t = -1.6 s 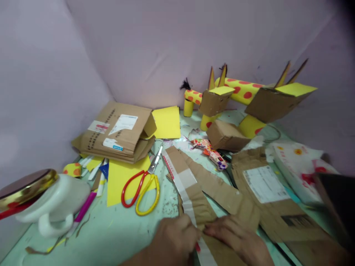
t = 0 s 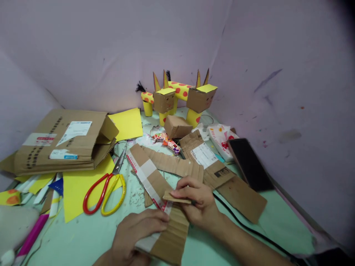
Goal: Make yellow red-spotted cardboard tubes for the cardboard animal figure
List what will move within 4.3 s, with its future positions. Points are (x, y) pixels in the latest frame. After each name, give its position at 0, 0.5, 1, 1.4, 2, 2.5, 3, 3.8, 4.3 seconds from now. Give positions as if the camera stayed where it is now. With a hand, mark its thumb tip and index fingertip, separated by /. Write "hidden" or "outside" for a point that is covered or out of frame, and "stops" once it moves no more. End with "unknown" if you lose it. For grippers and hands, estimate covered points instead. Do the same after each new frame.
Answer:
creased cardboard strip for tube: (169, 225) (159, 216) (157, 253) (159, 253) (161, 259) (165, 190) (159, 192) (160, 208) (150, 171)
left hand: (158, 251)/(168, 227) (137, 194)/(147, 208) (152, 221)/(150, 235) (163, 233)/(144, 237) (173, 225)/(152, 238) (158, 204)/(158, 198) (149, 199)/(151, 208) (158, 234)/(160, 188) (155, 202)/(143, 169)
right hand: (179, 196)/(169, 195) (182, 204)/(165, 185) (172, 232)/(175, 234) (164, 245)/(167, 235) (166, 245)/(167, 243) (174, 190)/(176, 192) (164, 204)/(170, 207) (172, 214)/(167, 222) (162, 175)/(162, 181)

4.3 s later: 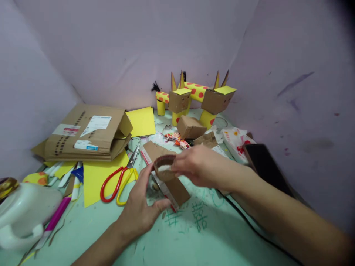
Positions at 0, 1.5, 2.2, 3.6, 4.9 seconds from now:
creased cardboard strip for tube: (166, 167) (153, 137) (156, 152) (161, 179) (160, 181)
left hand: (168, 197)/(158, 165) (171, 198)/(172, 182) (149, 186)/(147, 176) (154, 183)/(148, 179) (162, 195)/(158, 174)
right hand: (177, 172)/(177, 178) (156, 140)/(156, 137) (161, 147)/(164, 154) (167, 178)/(175, 194) (164, 184)/(164, 183)

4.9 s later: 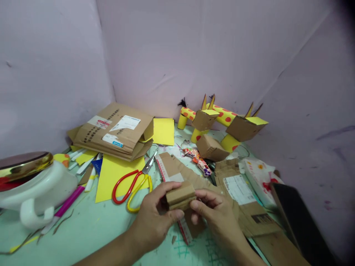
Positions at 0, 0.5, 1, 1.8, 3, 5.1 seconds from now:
creased cardboard strip for tube: (181, 197) (191, 192) (185, 197) (187, 197) (189, 184) (202, 176)
red and yellow scissors: (136, 181) (136, 181) (136, 181) (136, 181) (142, 177) (162, 194)
left hand: (182, 213)/(180, 188) (164, 185)/(165, 176) (167, 194)/(174, 192) (177, 210)/(174, 192) (131, 190)/(139, 178) (159, 203)/(170, 186)
right hand: (186, 201)/(183, 199) (203, 200)/(194, 203) (196, 204)/(189, 209) (194, 199)/(193, 199) (199, 193)/(195, 195) (215, 189)/(209, 188)

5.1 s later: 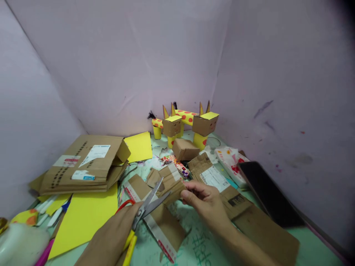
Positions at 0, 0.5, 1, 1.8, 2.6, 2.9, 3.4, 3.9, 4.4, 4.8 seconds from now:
creased cardboard strip for tube: (169, 184) (169, 186) (168, 186) (168, 188) (168, 188) (164, 191) (165, 191) (164, 189) (165, 183) (146, 222)
red and yellow scissors: (137, 216) (139, 223) (139, 223) (140, 226) (141, 226) (141, 228) (141, 230) (128, 213) (124, 206) (114, 215)
left hand: (134, 227)/(144, 205) (126, 241)/(147, 205) (126, 238)/(147, 206) (123, 238)/(148, 209) (131, 236)/(150, 213) unknown
right hand: (181, 192)/(178, 193) (178, 197)/(175, 200) (178, 196)/(175, 200) (179, 197)/(175, 199) (179, 197)/(177, 204) (176, 205)/(171, 209) (176, 206)/(172, 213) (175, 204)/(174, 203) (174, 216)/(177, 208) (157, 264)/(159, 249)

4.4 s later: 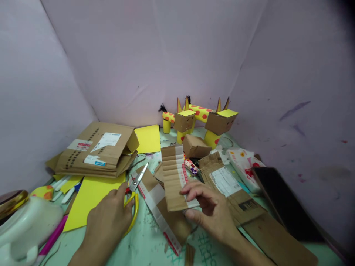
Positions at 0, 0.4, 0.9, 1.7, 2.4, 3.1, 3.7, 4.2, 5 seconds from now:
creased cardboard strip for tube: (176, 178) (155, 213) (164, 218) (160, 216) (170, 221) (176, 231) (175, 233) (171, 231) (143, 199)
red and yellow scissors: (131, 194) (123, 201) stops
left hand: (128, 197)/(128, 187) (154, 202)/(156, 194) (164, 214)/(169, 200) (157, 211)/(157, 190) (168, 233)/(172, 208) (166, 217)/(173, 206) (162, 233)/(177, 218) (163, 220)/(167, 228) (143, 198)/(138, 203)
right hand: (185, 212)/(188, 204) (167, 256)/(169, 241) (165, 223)/(173, 214) (173, 240)/(161, 222) (173, 219)/(172, 197) outside/(166, 201) (170, 242)/(161, 224) outside/(160, 204) (212, 252)/(205, 257)

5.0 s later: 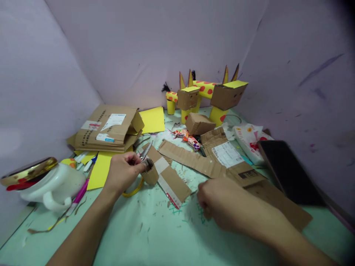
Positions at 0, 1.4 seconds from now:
creased cardboard strip for tube: (146, 166) (170, 195)
left hand: (147, 165)/(143, 168) (165, 189)/(165, 192)
right hand: (208, 206)/(201, 209) (161, 223)/(155, 181)

